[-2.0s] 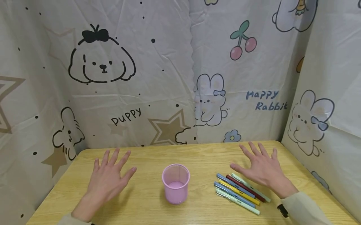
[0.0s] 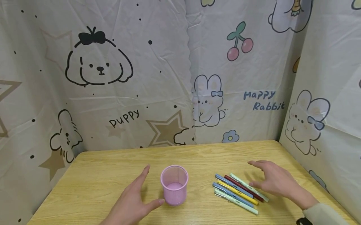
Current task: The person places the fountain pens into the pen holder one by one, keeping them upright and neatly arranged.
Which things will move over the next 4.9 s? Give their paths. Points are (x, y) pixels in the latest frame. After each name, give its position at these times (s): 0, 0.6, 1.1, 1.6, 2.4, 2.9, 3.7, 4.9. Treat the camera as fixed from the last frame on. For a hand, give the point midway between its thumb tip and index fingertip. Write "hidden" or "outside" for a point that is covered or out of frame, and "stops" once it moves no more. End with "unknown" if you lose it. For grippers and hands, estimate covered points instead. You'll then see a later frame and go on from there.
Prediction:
pale green fountain pen: (249, 187) (249, 187) (249, 187) (250, 187) (251, 185) (253, 184) (252, 185) (252, 179)
left hand: (157, 179) (166, 180) (169, 180) (173, 181) (175, 181) stops
right hand: (246, 172) (246, 180) (245, 183) (247, 184) (248, 183) (250, 183) (248, 184) (247, 177)

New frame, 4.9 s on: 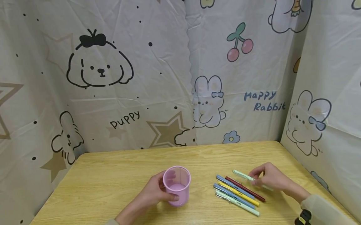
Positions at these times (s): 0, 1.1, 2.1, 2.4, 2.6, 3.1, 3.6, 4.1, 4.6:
pale green fountain pen: (253, 180) (232, 170) (208, 160) (202, 158) (196, 157) (186, 160) (179, 164) (176, 167) (174, 171)
right hand: (248, 178) (228, 169) (206, 160) (199, 158) (195, 158) (184, 160) (177, 164) (174, 168) (172, 171)

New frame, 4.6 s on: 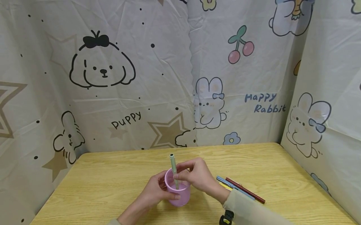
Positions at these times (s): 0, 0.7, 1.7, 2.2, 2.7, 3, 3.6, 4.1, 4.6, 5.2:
pale green fountain pen: (175, 172) (174, 182) stops
right hand: (173, 171) (176, 171) (220, 170) (230, 174) (236, 178) (238, 180) (242, 186) stops

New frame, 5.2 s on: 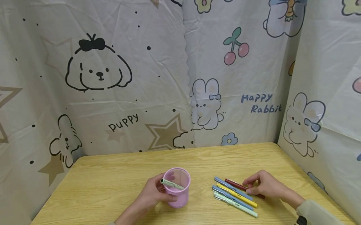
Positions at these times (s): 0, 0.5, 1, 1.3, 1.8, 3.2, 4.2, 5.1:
dark red fountain pen: (245, 189) (245, 189) (245, 189) (246, 188) (246, 188) (246, 184) (233, 178) (218, 173)
right hand: (242, 187) (242, 187) (241, 187) (242, 187) (241, 187) (242, 183) (230, 178) (215, 172)

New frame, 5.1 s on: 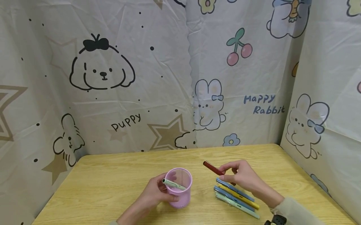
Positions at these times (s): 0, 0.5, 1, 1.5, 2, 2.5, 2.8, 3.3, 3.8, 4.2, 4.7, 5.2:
dark red fountain pen: (220, 174) (212, 171) (205, 168) (197, 162) (188, 160) (182, 164) (181, 167) (180, 170) (179, 173) (175, 180) stops
right hand: (217, 173) (210, 170) (202, 167) (195, 162) (186, 161) (180, 165) (179, 167) (179, 169) (177, 172) (183, 170) (204, 172) (220, 174)

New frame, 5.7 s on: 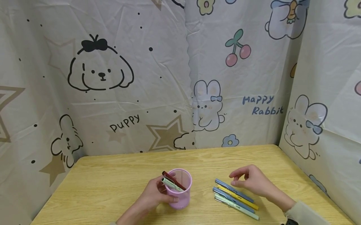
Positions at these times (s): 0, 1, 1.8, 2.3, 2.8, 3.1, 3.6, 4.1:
blue fountain pen: (235, 191) (235, 191) (235, 190) (235, 191) (236, 190) (239, 190) (239, 190) (242, 191)
right hand: (228, 179) (234, 187) (234, 188) (235, 188) (238, 188) (241, 188) (239, 188) (241, 189)

